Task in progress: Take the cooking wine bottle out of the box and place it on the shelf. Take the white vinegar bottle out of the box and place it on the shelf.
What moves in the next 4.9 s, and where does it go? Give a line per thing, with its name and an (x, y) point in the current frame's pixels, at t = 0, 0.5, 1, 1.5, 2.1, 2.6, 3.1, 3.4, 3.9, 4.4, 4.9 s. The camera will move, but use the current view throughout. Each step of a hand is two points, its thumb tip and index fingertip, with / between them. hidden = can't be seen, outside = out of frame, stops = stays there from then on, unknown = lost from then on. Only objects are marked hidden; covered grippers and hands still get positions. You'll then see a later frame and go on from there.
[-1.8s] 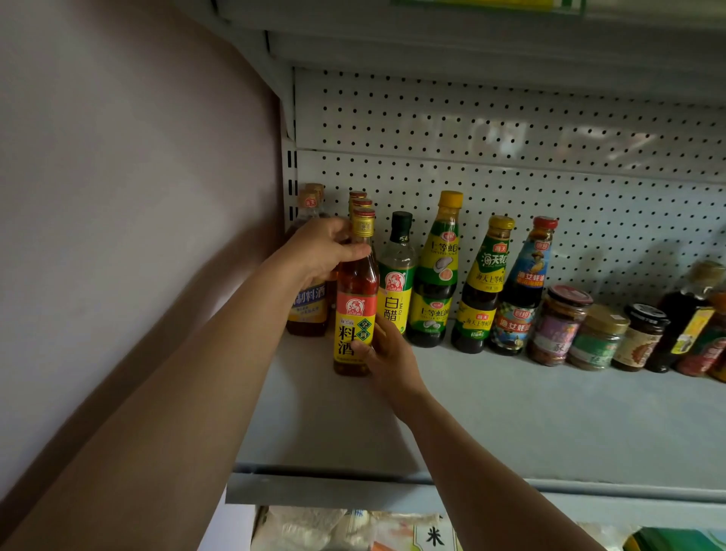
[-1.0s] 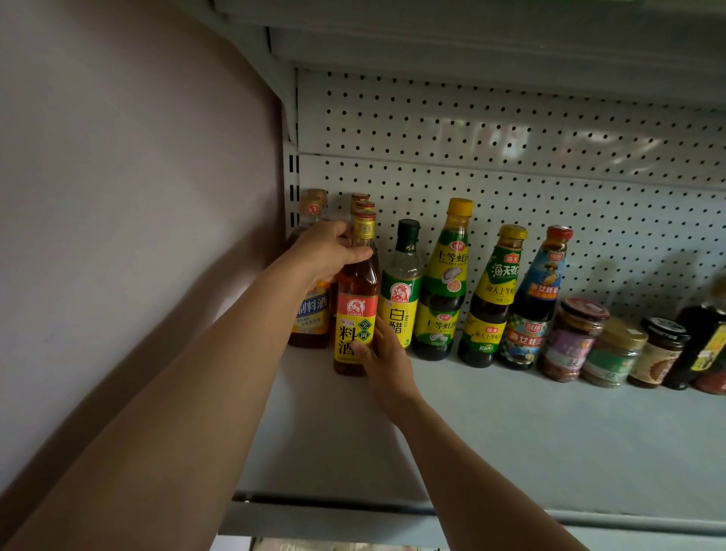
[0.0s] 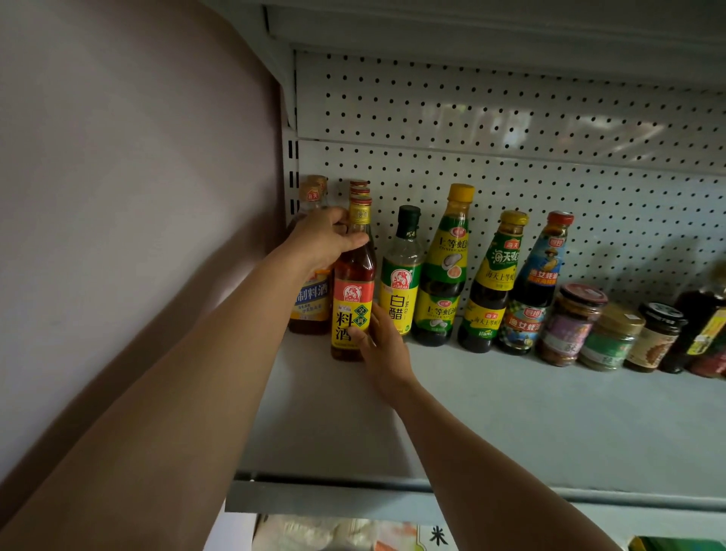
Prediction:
cooking wine bottle with red and yellow label: (354, 284) (354, 289) (361, 318) stops
left hand: (366, 235)/(361, 221) (361, 242)/(339, 241) outside/(400, 548) outside outside outside outside outside outside outside outside
right hand: (350, 331)/(362, 305) (400, 338)/(401, 348) outside/(532, 515) outside outside outside outside outside outside outside outside

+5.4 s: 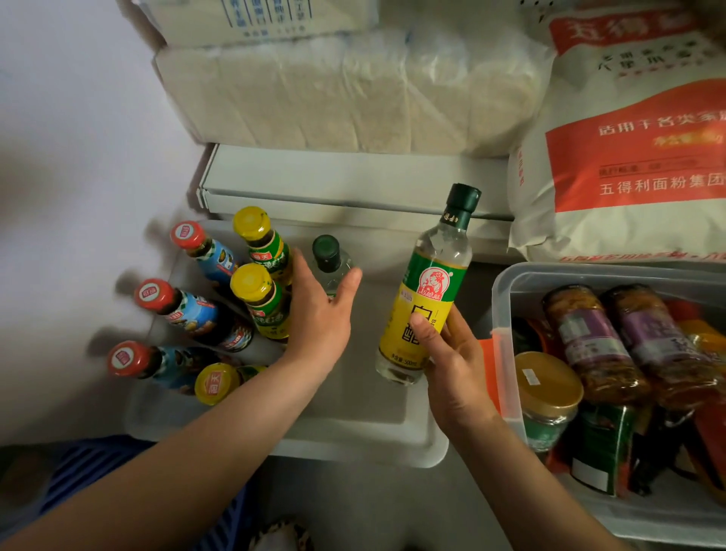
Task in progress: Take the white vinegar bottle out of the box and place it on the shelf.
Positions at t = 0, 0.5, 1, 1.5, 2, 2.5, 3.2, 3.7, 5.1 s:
white vinegar bottle with green cap: (427, 290) (430, 298) (430, 301) (423, 298) (493, 313) hidden hidden hidden hidden
white vinegar bottle with green cap: (332, 268) (336, 272) (352, 278) (357, 250) (380, 223) hidden hidden hidden hidden
left hand: (357, 268)/(295, 244) (359, 287)/(315, 255) (377, 284)/(337, 262) (388, 257)/(345, 234) (407, 227)/(364, 203) unknown
right hand: (410, 320)/(414, 297) (419, 332)/(420, 305) (419, 331)/(420, 307) (414, 333)/(411, 307) (487, 328)/(474, 311) unknown

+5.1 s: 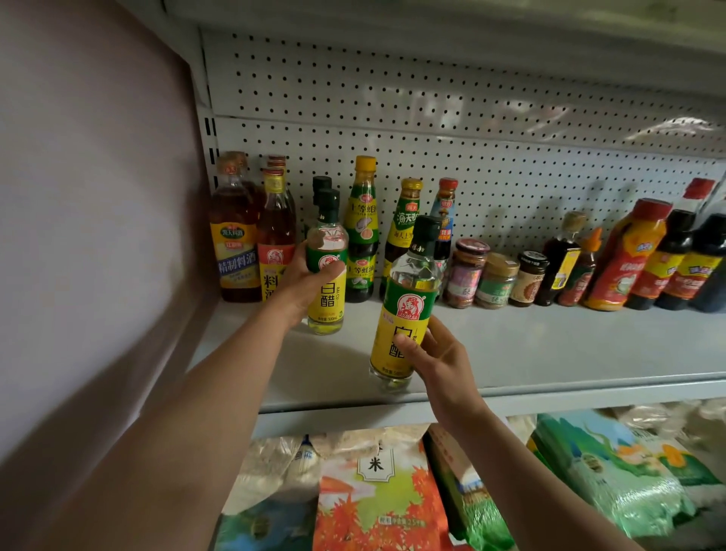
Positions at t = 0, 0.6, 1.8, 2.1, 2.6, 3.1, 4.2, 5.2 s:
white vinegar bottle with green cap: (406, 304) (389, 305) (342, 293) (337, 286) (333, 280) (332, 273) (323, 260) (321, 257)
white vinegar bottle with green cap: (327, 266) (327, 263) (340, 239) stops
left hand: (345, 266)/(327, 243) (344, 263)/(325, 246) (349, 227)/(349, 204) (346, 197)/(344, 196) (333, 254)/(344, 184) (337, 239)/(353, 189) (319, 239)/(336, 170) (319, 237)/(329, 177)
right hand: (398, 336)/(399, 314) (381, 343)/(389, 319) (334, 324)/(352, 305) (329, 318)/(347, 297) (327, 312)/(345, 290) (324, 306)/(343, 287) (310, 286)/(332, 274) (313, 290)/(331, 275)

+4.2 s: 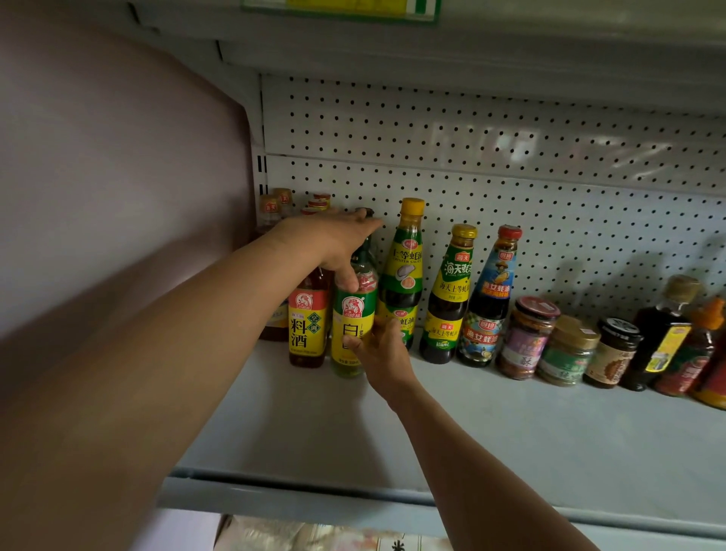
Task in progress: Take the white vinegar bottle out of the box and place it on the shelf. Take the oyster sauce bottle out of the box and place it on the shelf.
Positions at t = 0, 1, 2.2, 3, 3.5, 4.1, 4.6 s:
white vinegar bottle with green cap: (354, 309) (353, 305) (348, 310) (365, 349) (365, 349) hidden hidden
left hand: (351, 286)/(379, 212) (352, 284)/(371, 219) (349, 283)/(372, 190) outside outside outside outside
right hand: (338, 336)/(366, 321) (344, 338)/(366, 322) (350, 339)/(373, 320) outside outside outside outside

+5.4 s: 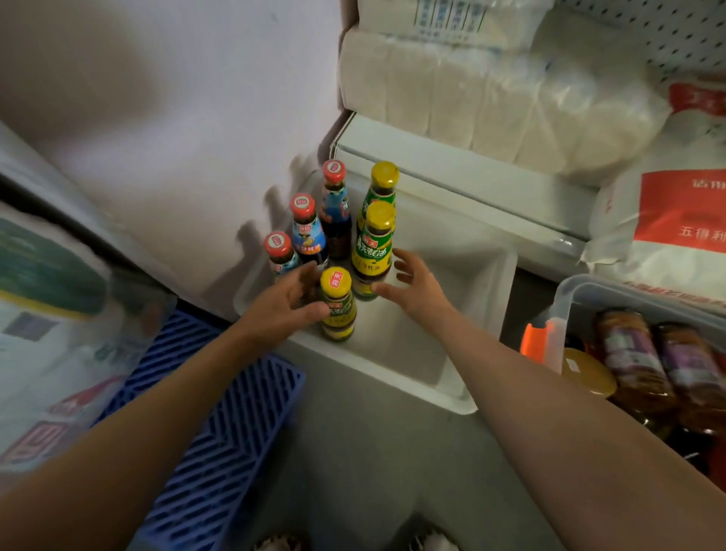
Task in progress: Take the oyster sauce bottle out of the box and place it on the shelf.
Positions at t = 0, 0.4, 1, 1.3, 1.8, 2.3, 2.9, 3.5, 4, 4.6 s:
oyster sauce bottle with yellow cap: (372, 252) (375, 254) (446, 259) (447, 261) (448, 262) (448, 262) (449, 260) (635, 169) hidden hidden
oyster sauce bottle with yellow cap: (380, 199) (380, 199) (378, 215) (380, 215) (380, 217) (379, 217) (393, 215) outside hidden hidden
left hand: (338, 310)/(318, 268) (348, 202)/(353, 215) (395, 210)/(375, 187) (391, 223)/(382, 197) (390, 230)/(374, 198) (390, 232)/(382, 201) (406, 226)/(400, 200) outside unknown
right hand: (370, 287)/(394, 253) (361, 282)/(386, 249) (427, 282)/(452, 258) (429, 287)/(459, 260) (426, 294)/(452, 265) (426, 294)/(451, 265) (425, 292)/(446, 266) (567, 248)/(555, 232) unknown

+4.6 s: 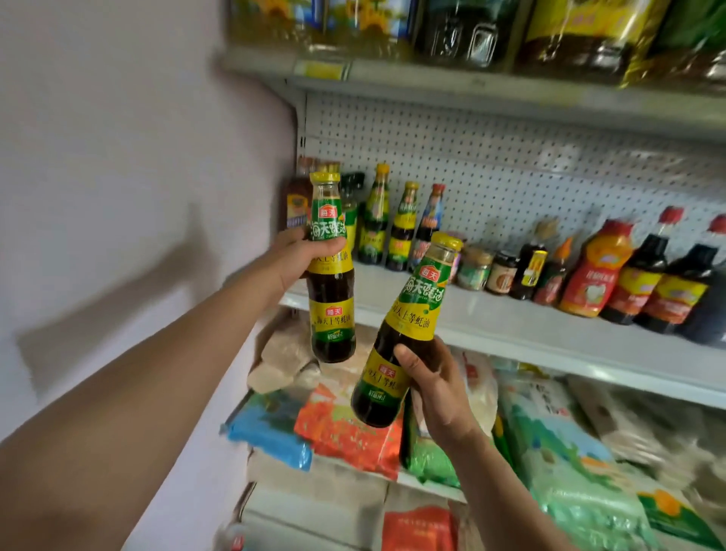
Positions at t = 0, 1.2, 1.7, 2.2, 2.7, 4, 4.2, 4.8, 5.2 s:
oyster sauce bottle with yellow cap: (406, 331) (415, 244) (405, 240) (405, 240) (375, 230) (366, 230) (366, 229) stops
oyster sauce bottle with yellow cap: (330, 268) (370, 223) (370, 220) (371, 220) (361, 223) (361, 223) hidden hidden hidden
left hand: (348, 241)/(340, 237) (384, 210)/(379, 204) (381, 212)/(369, 197) (379, 210)/(368, 196) (389, 183)/(397, 169) (380, 189)/(388, 162) (378, 193)/(389, 161) (365, 202)/(385, 165) (367, 198)/(384, 169)
right hand: (395, 347)/(399, 331) (403, 254)/(416, 247) (395, 254)/(411, 247) (400, 255)/(410, 248) (368, 259)/(373, 254) (358, 265)/(371, 256) (358, 264)/(371, 257) (357, 259)/(369, 252) (358, 256)/(370, 250)

